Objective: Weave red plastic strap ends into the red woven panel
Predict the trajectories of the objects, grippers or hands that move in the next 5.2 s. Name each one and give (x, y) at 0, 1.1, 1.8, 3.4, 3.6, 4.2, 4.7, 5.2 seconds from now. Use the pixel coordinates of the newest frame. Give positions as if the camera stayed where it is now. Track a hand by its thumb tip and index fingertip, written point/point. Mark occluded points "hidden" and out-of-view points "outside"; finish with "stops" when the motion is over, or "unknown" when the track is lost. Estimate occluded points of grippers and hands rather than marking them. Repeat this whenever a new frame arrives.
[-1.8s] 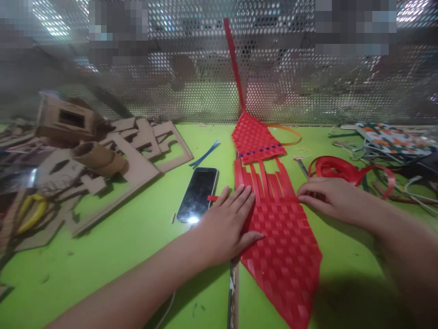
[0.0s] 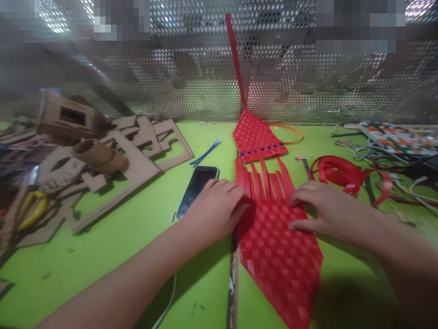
red woven panel with loose strap ends: (277, 236) (277, 235) (285, 248) (263, 229) (252, 225) (259, 217) (265, 217) (267, 216)
long coiled red plastic strap: (320, 184) (320, 181) (324, 187) (305, 178) (307, 177) (308, 164) (302, 165) (297, 149)
left hand: (248, 207)/(245, 203) (232, 181)/(229, 192) (268, 214)/(253, 209) (242, 191)/(254, 195) (236, 190)/(249, 192) (241, 194)/(244, 185) (238, 200)/(241, 165) (239, 204)/(246, 174)
right hand: (290, 224)/(291, 210) (290, 190)/(297, 190) (297, 186)/(293, 175) (312, 189)/(303, 170) (316, 185)/(308, 165) (339, 167)/(341, 152) (319, 172)/(329, 180) (307, 177)/(304, 171)

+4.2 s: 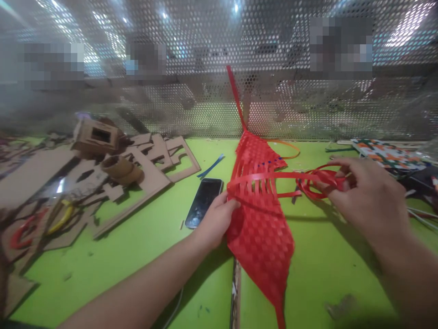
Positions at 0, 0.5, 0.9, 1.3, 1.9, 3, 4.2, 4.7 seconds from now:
red woven panel with loose strap ends: (259, 225) (264, 224) (266, 224) (268, 226) stops
long coiled red plastic strap: (301, 176) (296, 178) (292, 163) (287, 176) (286, 178) hidden (285, 178) (286, 184)
left hand: (243, 204)/(245, 195) (240, 209)/(243, 178) (241, 213)/(247, 185) (264, 230)/(270, 212) (274, 247)/(272, 216) (273, 245)/(273, 215) (270, 237)/(254, 200) (271, 235)/(254, 202)
right hand: (327, 180)/(328, 167) (310, 184)/(320, 191) (303, 188)/(300, 183) (297, 193)/(296, 187) (284, 197)/(280, 196) unknown

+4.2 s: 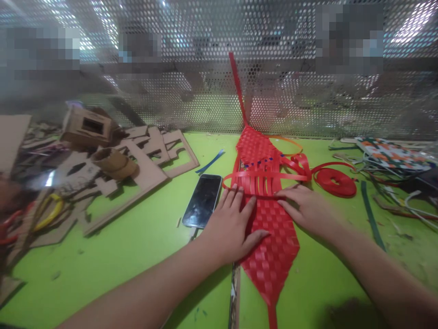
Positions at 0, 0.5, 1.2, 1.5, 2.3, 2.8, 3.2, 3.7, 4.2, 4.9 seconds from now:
right hand: (282, 198)/(273, 198) (286, 196)/(275, 197) (284, 196)/(276, 194) (287, 192)/(279, 192) (287, 193)/(278, 194) (284, 194)/(282, 192) (287, 192)/(284, 193) (281, 195)/(283, 193) (280, 194)/(283, 190) (285, 194)/(284, 188)

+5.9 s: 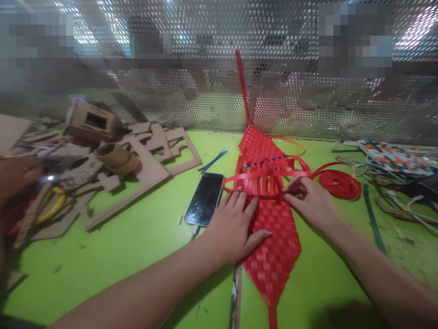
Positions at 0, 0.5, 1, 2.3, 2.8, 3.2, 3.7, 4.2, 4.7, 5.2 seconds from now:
right hand: (283, 194)/(287, 192) (285, 194)/(283, 191) (286, 195)/(282, 190) (285, 198)/(281, 190) (285, 197)/(284, 191) (285, 196)/(283, 193) (284, 196)/(284, 188) (285, 196)/(286, 193) (293, 202)/(286, 197) (294, 205)/(287, 203)

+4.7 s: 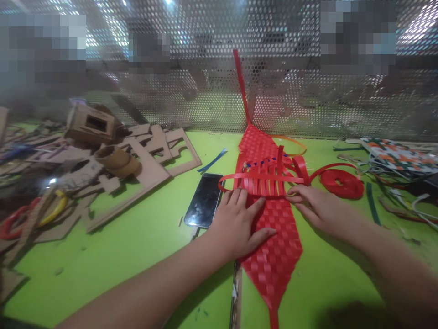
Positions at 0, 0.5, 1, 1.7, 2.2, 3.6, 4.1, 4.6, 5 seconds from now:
left hand: (280, 231)/(264, 198) (279, 232)/(263, 197) (280, 233)/(264, 197) (279, 234)/(263, 197) (270, 225)/(252, 196) (242, 202)/(240, 195) (245, 203)/(243, 198) stops
right hand: (294, 202)/(287, 197) (295, 205)/(288, 203) (291, 203)/(282, 200) (292, 203)/(282, 205) (292, 203)/(283, 206) (294, 205)/(283, 204) (295, 208)/(285, 209) stops

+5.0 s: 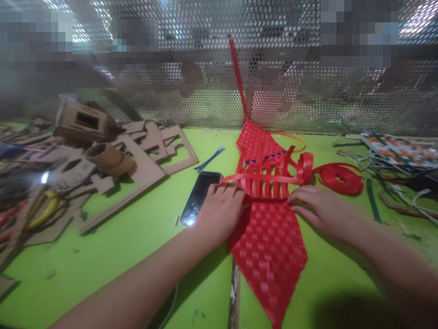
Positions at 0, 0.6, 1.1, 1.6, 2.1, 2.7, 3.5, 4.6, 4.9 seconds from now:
long coiled red plastic strap: (292, 181) (293, 182) (293, 184) (293, 185) (293, 188) (293, 187) (294, 190) (297, 195) (297, 193)
left hand: (244, 201)/(242, 197) (239, 203)/(245, 200) (255, 214)/(246, 204) (255, 214)/(255, 204) (252, 213)/(258, 209) (254, 212)/(259, 208) (253, 215)/(260, 201) (284, 238)/(286, 210) (293, 234)/(285, 206)
right hand: (293, 205)/(288, 207) (291, 230)/(289, 209) (290, 229)/(286, 209) (290, 228)/(285, 209) (290, 229)/(286, 209) (290, 228)/(286, 207) (292, 229)/(287, 214) (296, 228)/(285, 213) (298, 213)/(286, 211)

